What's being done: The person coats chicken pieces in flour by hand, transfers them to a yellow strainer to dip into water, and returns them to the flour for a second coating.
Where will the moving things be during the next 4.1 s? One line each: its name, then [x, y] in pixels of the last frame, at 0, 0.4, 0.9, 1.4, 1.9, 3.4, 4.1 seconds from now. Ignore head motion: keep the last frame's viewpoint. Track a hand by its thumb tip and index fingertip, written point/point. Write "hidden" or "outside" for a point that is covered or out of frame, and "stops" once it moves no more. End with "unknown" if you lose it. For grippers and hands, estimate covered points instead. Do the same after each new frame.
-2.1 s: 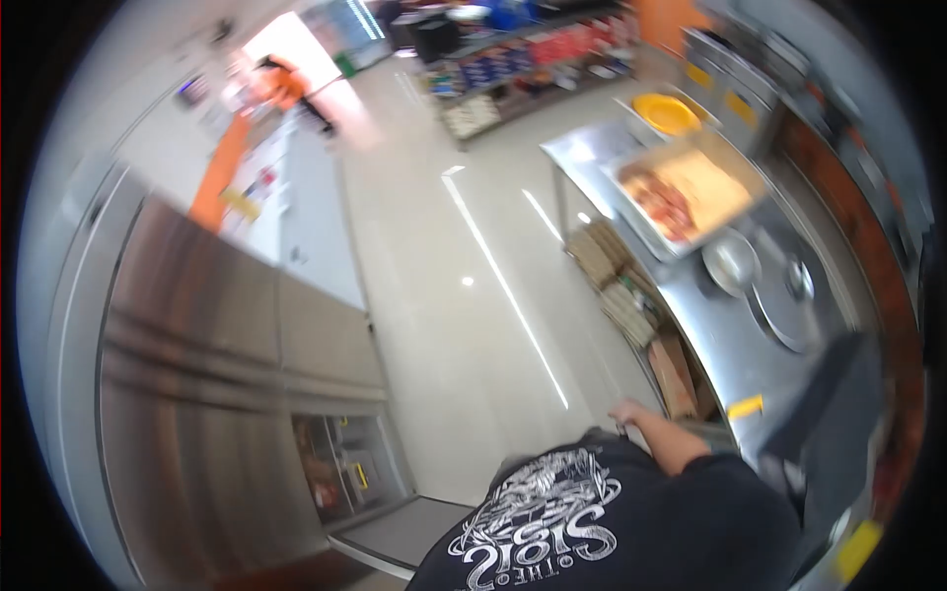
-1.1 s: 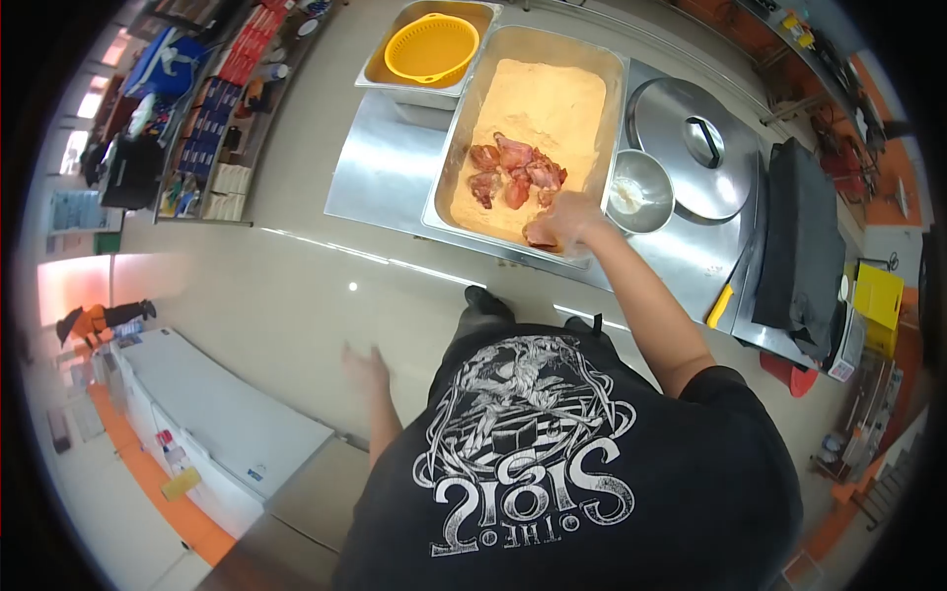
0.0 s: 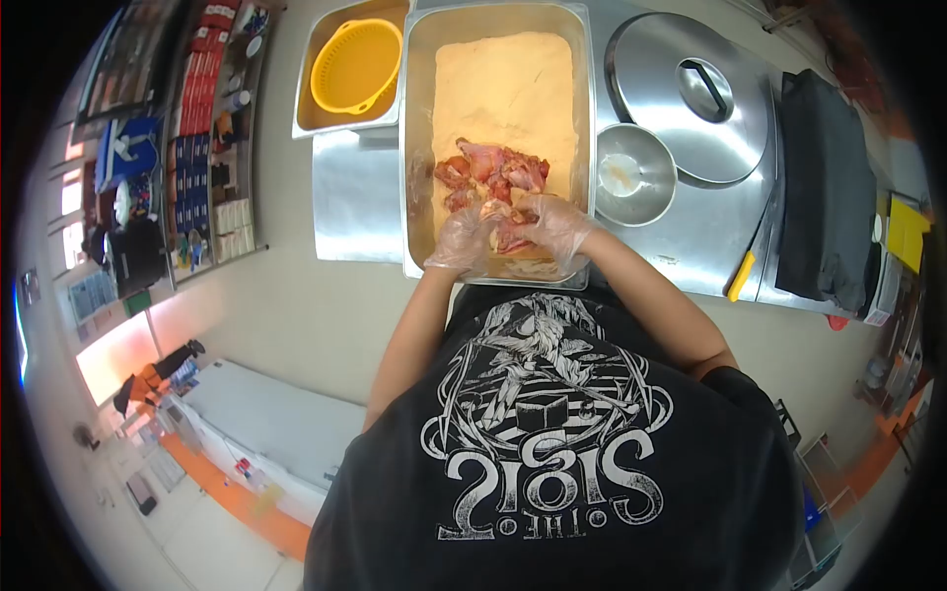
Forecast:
raw chicken piece: [509, 232] [483, 218] [477, 200] [489, 215] [480, 214] [474, 164] [477, 229]
left hand: [497, 216]/[499, 201] [476, 195]/[476, 182] [470, 189]/[491, 185] [487, 209]/[487, 210] [476, 218]/[479, 205] [470, 168]/[474, 153] [489, 216]/[481, 216]
right hand: [516, 229]/[516, 216] [494, 224]/[494, 202] [479, 229]/[483, 221] [485, 235]/[493, 234] [479, 230]/[480, 240] [477, 182]/[489, 195] [530, 201]/[549, 200]

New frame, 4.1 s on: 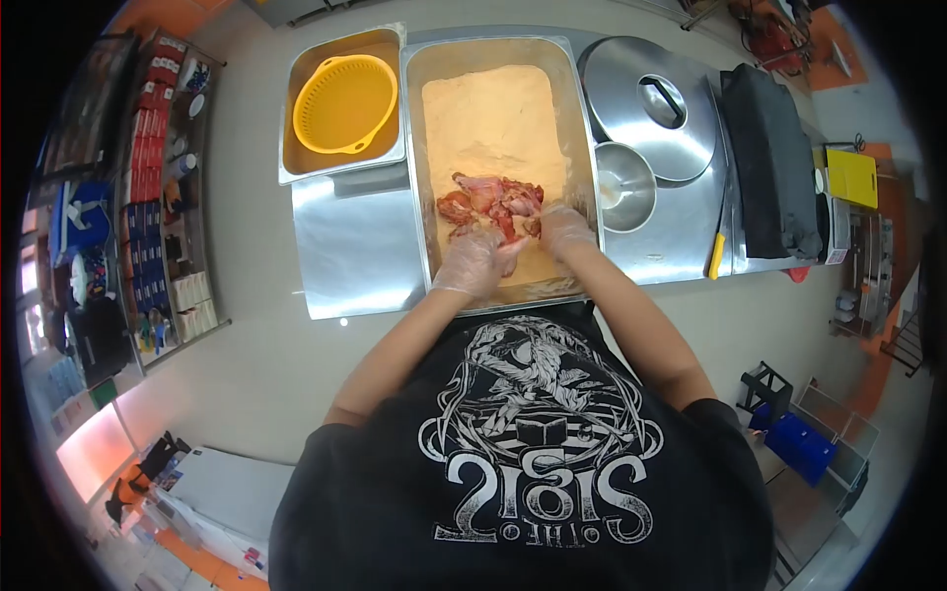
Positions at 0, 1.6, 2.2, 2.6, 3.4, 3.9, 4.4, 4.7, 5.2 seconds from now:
raw chicken piece: [537, 226] [523, 225] [529, 242] [540, 241] [537, 242] [543, 244] [547, 243] [547, 244] [540, 232]
left hand: [519, 241]/[506, 243] [505, 197]/[522, 204] [533, 223]/[538, 216] [535, 232]/[542, 225] [535, 228]/[544, 220] [534, 253]/[547, 239] [548, 245]/[543, 226] [547, 246]/[547, 226] [525, 238]/[530, 217]
right hand: [536, 225]/[551, 222] [545, 226]/[545, 205] [535, 247]/[537, 259] [546, 250]/[541, 260] [543, 254]/[539, 262] [548, 263]/[541, 274] [550, 262]/[550, 278] [546, 265]/[552, 279] [552, 236]/[553, 244]

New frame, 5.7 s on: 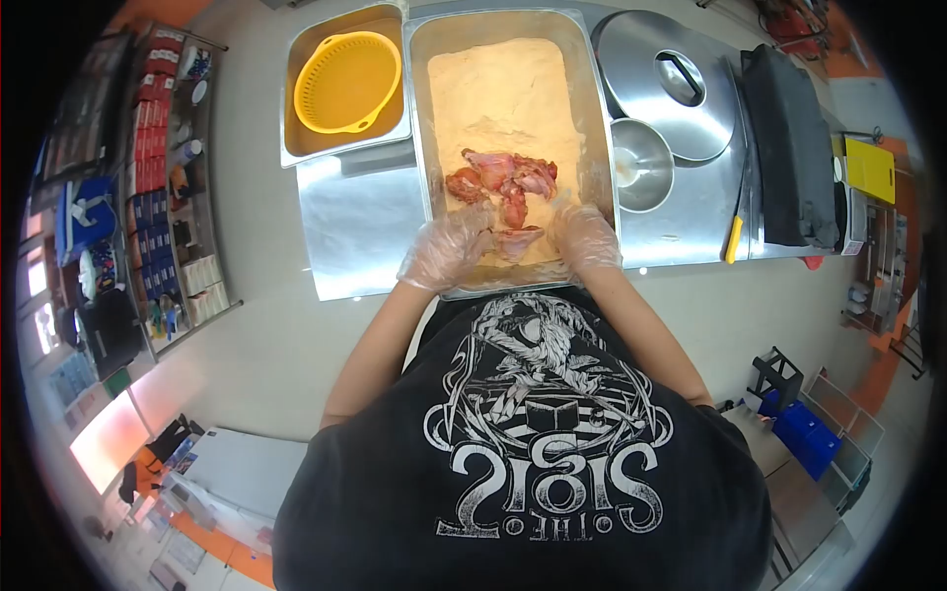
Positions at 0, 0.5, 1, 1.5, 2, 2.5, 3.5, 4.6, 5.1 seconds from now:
left hand: [489, 228]/[490, 209] [481, 248]/[480, 242] [486, 244]/[476, 246] [484, 239]/[477, 236] [490, 221]/[488, 204] [509, 201]/[506, 187] [508, 178]/[505, 189] [513, 201]/[478, 186] [479, 203]/[469, 185]
right hand: [559, 214]/[567, 214] [540, 232]/[542, 227] [540, 197]/[532, 182] [520, 198]/[531, 180] [543, 166]/[557, 156] [478, 124]/[487, 106] [509, 194]/[513, 198] [511, 231]/[499, 215] [519, 192]/[507, 159]

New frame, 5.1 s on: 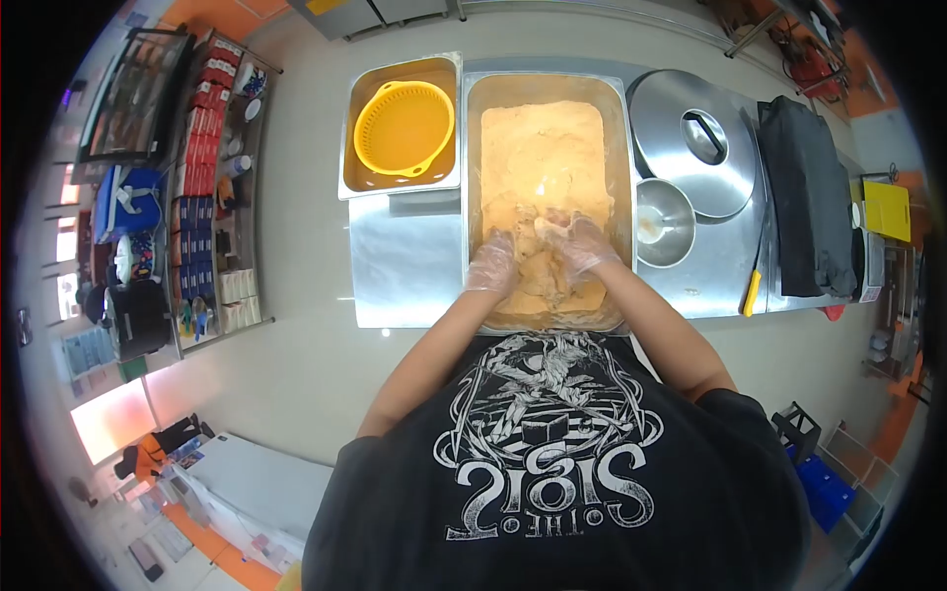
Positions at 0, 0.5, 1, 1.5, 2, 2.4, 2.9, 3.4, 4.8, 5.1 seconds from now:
left hand: [516, 252]/[509, 235] [539, 208]/[520, 201] [550, 250]/[536, 251] [518, 226]/[502, 227] [541, 247]/[519, 244] [542, 253]/[523, 241] [538, 243]/[535, 271] [531, 242]/[511, 245] [526, 237]/[521, 226] [513, 241]/[510, 226]
right hand: [553, 244]/[544, 214] [531, 251]/[529, 234] [547, 273]/[545, 276] [566, 251]/[574, 228] [547, 245]/[553, 235] [576, 256]/[577, 252] [545, 242]/[533, 252] [560, 236]/[569, 221] [558, 236]/[568, 244] [567, 199]/[576, 186]

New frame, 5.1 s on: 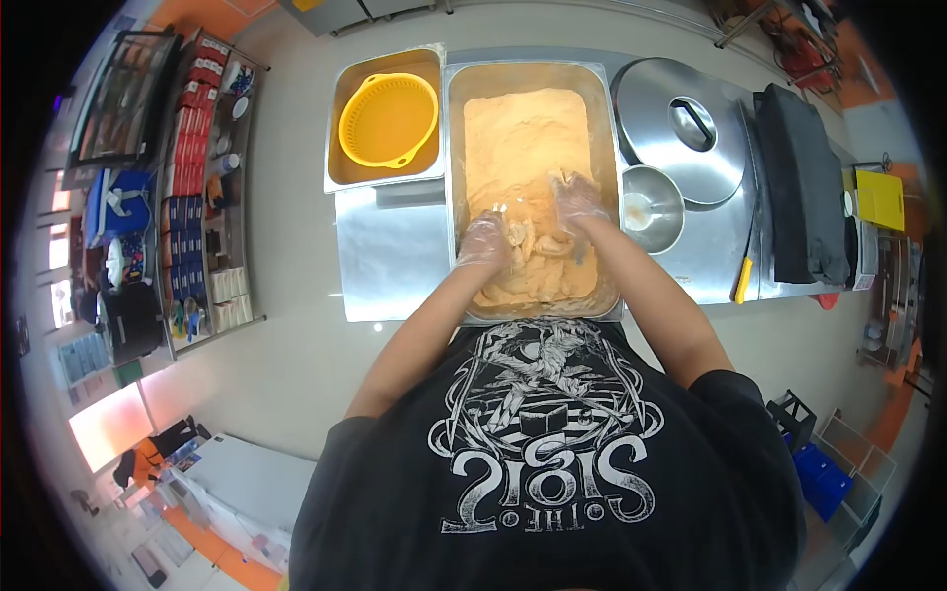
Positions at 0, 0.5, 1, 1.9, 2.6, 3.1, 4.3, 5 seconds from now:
left hand: [500, 231]/[496, 215] [530, 207]/[504, 201] [526, 232]/[504, 244] [524, 245]/[500, 237] [526, 238]/[506, 231] [522, 230]/[511, 226] [515, 226]/[498, 225] [500, 230]/[492, 230]
right hand: [553, 187]/[562, 174] [541, 227]/[541, 223] [546, 253]/[536, 257] [545, 202]/[557, 200] [547, 265]/[548, 252] [527, 234]/[530, 239] [542, 190]/[548, 190] [550, 165]/[559, 166]

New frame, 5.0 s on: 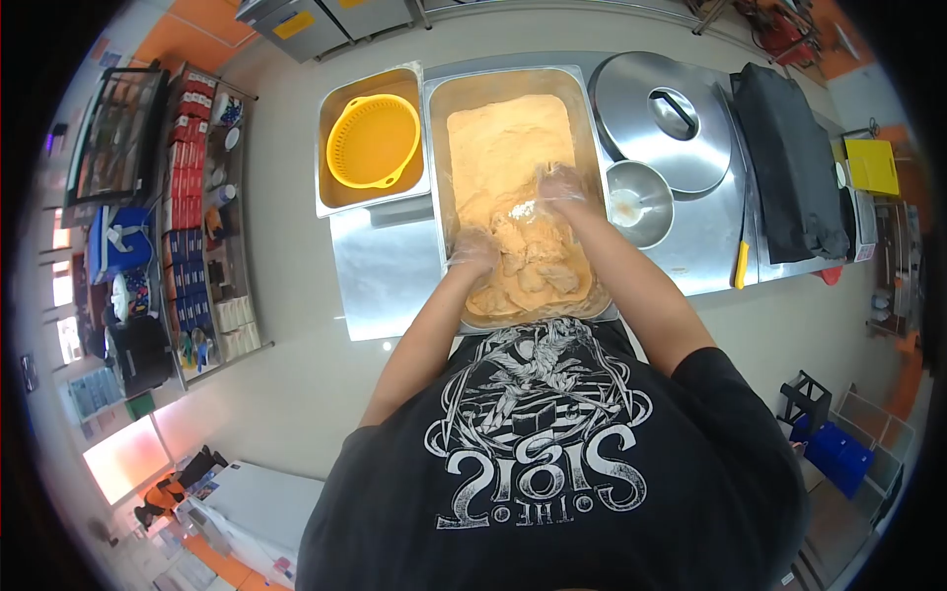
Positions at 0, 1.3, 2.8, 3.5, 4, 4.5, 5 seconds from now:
left hand: [491, 239]/[484, 240] [493, 221]/[486, 221] [501, 233]/[488, 232] [524, 236]/[516, 236] [520, 226]/[508, 226] [528, 249]/[505, 242] [511, 237]/[496, 232]
right hand: [534, 170]/[544, 170] [505, 235]/[513, 228] [511, 223]/[515, 211] [541, 267]/[539, 259] [539, 217]/[545, 213] [541, 226]/[546, 212] [556, 240]/[563, 229]

